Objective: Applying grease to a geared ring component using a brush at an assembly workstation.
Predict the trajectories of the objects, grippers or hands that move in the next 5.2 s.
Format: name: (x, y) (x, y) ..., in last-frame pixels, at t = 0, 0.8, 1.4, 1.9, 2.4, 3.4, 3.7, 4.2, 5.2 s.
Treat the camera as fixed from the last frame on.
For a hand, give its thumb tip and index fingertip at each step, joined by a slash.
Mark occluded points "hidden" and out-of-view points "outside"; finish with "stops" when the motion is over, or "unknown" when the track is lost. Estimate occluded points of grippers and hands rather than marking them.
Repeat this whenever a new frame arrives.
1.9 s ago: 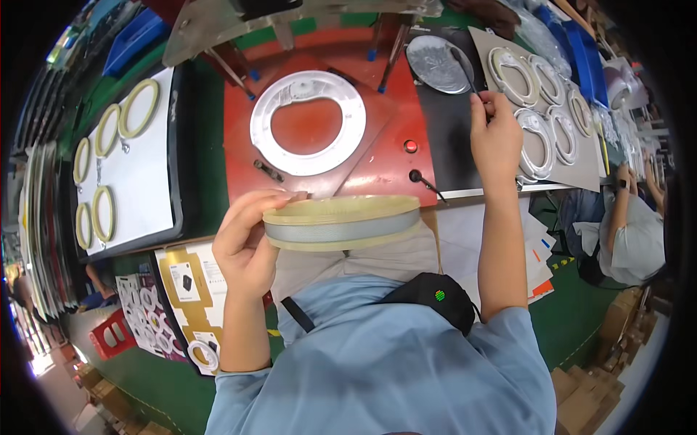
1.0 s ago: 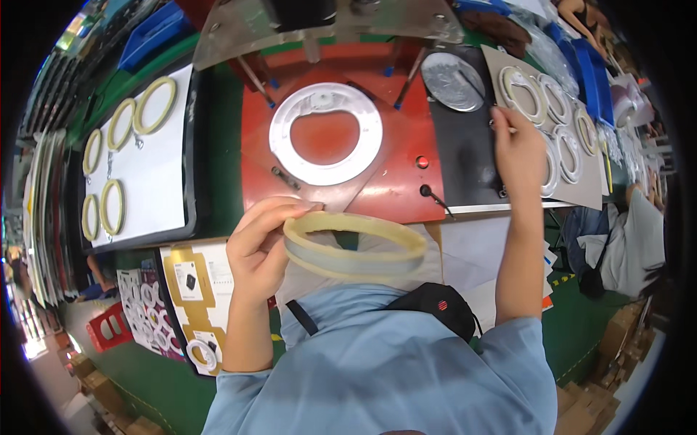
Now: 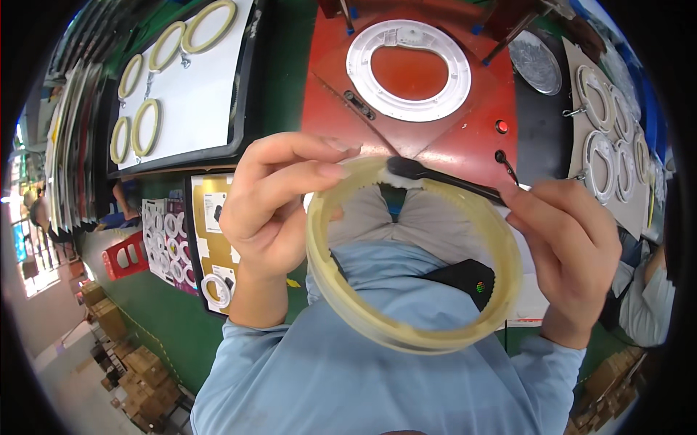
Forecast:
yellowish geared ring with grey strap: (414, 256) (426, 271) (398, 232) (403, 137) (417, 64) (440, 55) (410, 57) (430, 47) (421, 53)
black grease brush: (463, 185) (511, 286) (544, 100) stops
left hand: (348, 209)/(334, 169) (375, 266)/(408, 264) (321, 195)/(330, 166) (340, 132)/(327, 105) (377, 61)/(352, 63) (448, 72)/(436, 40) (457, 83)/(428, 41) (465, 80)/(446, 43) (329, 112)/(310, 83)
right hand: (514, 228)/(518, 194) (538, 281)/(533, 267) (545, 122)/(550, 113) (557, 125)/(563, 118) (398, 110)/(409, 85) unknown

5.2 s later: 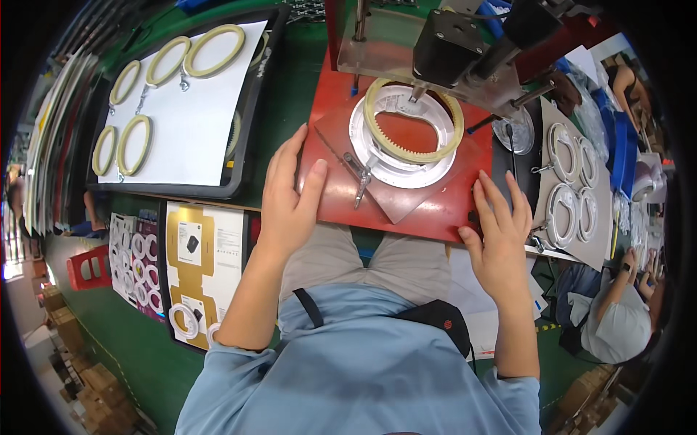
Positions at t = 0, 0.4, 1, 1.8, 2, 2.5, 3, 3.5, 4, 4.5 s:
yellowish geared ring with grey strap: (414, 117) (414, 117) (414, 115) (408, 115) (407, 114) (409, 113) (415, 117) (411, 127) (411, 129) (411, 133)
left hand: (322, 165)/(305, 133) (321, 163)/(305, 132) (367, 172)/(372, 150) (369, 167)/(375, 159) (365, 167)/(368, 158) (360, 178)/(372, 166) (360, 185)/(374, 165) (353, 169)/(356, 150) (376, 128)/(374, 109) (368, 119)/(377, 109)
right hand: (465, 231)/(480, 188) (479, 219)/(486, 183) (444, 167)/(443, 142) (423, 160)/(419, 145) (423, 159)/(418, 144) (425, 162)/(423, 144) (424, 170)/(422, 153) (407, 179)/(405, 162) (404, 179)/(402, 162) (427, 143)/(439, 113)

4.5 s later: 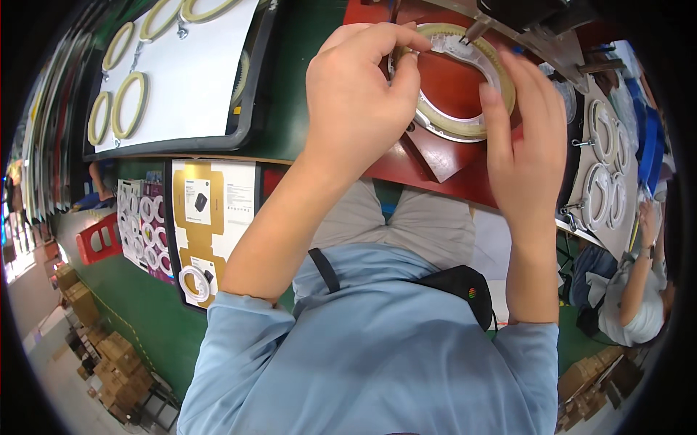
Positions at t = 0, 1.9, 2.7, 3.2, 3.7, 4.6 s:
yellowish geared ring with grey strap: (452, 80) (435, 74) (430, 128) (425, 123) (432, 134) (446, 152)
black grease brush: (557, 139) (557, 139) (548, 127) (568, 99) (564, 107) (528, 131)
white plastic ring housing: (449, 85) (440, 78) (436, 132) (430, 125) (435, 137) (447, 155)
press head with black motor and clear plate: (512, 10) outside hidden hidden hidden hidden
left hand: (407, 58)/(418, 47) (417, 62)/(396, 58) (373, 115)/(393, 94) (368, 109)/(387, 84) (380, 117)/(393, 84) (401, 141)/(413, 97)

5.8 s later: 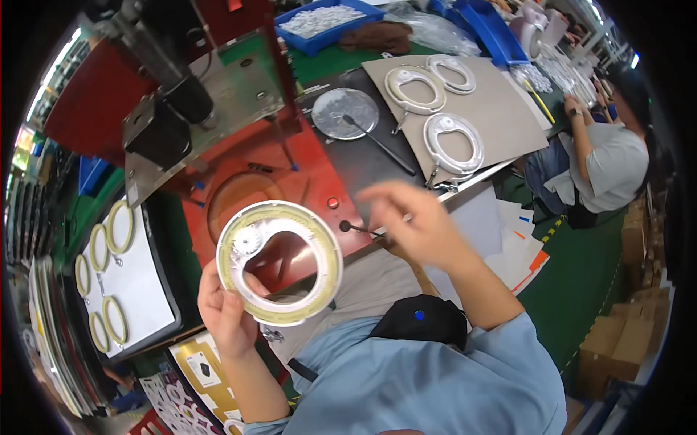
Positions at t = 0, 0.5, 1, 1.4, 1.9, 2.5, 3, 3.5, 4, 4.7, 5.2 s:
yellowish geared ring with grey strap: (279, 262) (513, 125) (484, 126) stops
yellowish geared ring with grey strap: (114, 320) (114, 320) (114, 320) (114, 320) (114, 320) (114, 320) (114, 320) (114, 320) (113, 318) (256, 321) (338, 287)
white plastic ring housing: (280, 263) (513, 126) (483, 126) stops
white plastic ring housing: (235, 428) (235, 428) (235, 428) (235, 428) (238, 428) (214, 378) (233, 246) (242, 213) (236, 219) (243, 217) (243, 217)
left hand: (232, 292)/(229, 250) (364, 290)/(368, 269) (326, 322)/(325, 313) (229, 352)/(224, 355) (255, 415)/(246, 418) (220, 374)/(217, 368) (112, 309)/(106, 302) (112, 320)/(101, 317) (109, 320)/(107, 323) (226, 330)/(196, 320) (277, 337)/(260, 310)
right hand: (374, 216)/(365, 197) (531, 139)/(516, 140) (516, 135)/(507, 146) (389, 294)/(398, 305) (324, 309)/(317, 309) (313, 312)/(300, 308) (296, 242)/(257, 231) (279, 244)/(254, 225) (285, 254)/(267, 235) (256, 322)/(257, 313) (321, 326)/(316, 278)

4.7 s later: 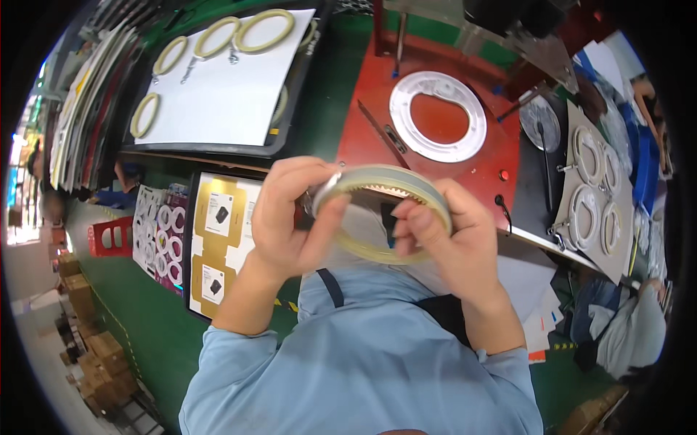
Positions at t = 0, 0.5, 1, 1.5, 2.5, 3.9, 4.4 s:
yellowish geared ring with grey strap: (382, 214) (462, 244) (468, 277) (448, 308) (423, 279) (423, 275) (421, 288)
black grease brush: (546, 165) (546, 165) (546, 165) (547, 164) (555, 126) (481, 229) (497, 299)
left hand: (339, 198)/(327, 164) (401, 247)/(412, 209) (414, 255)/(417, 218) (397, 255)/(404, 222) (375, 246)/(372, 211) (363, 229)/(373, 202) (382, 279)/(414, 267)
right hand: (405, 218)/(400, 209) (467, 270)/(499, 227) (495, 347)/(528, 242) (543, 177)/(556, 173) (561, 138)/(562, 141) (515, 264)/(520, 239) (521, 301)/(521, 287)

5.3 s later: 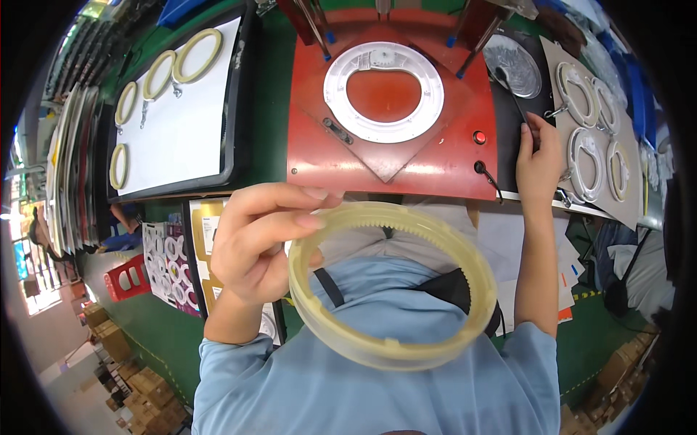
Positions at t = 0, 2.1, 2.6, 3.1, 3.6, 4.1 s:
yellowish geared ring with grey strap: (392, 285) (421, 63) (404, 66) (366, 69) (390, 70) (390, 70)
press head with black motor and clear plate: hidden hidden outside (373, 9) outside outside
left hand: (330, 247)/(310, 213) (414, 113)/(395, 73) (422, 100)/(402, 63) (414, 99)/(398, 66) (325, 122)/(311, 91) (314, 130)/(298, 105)

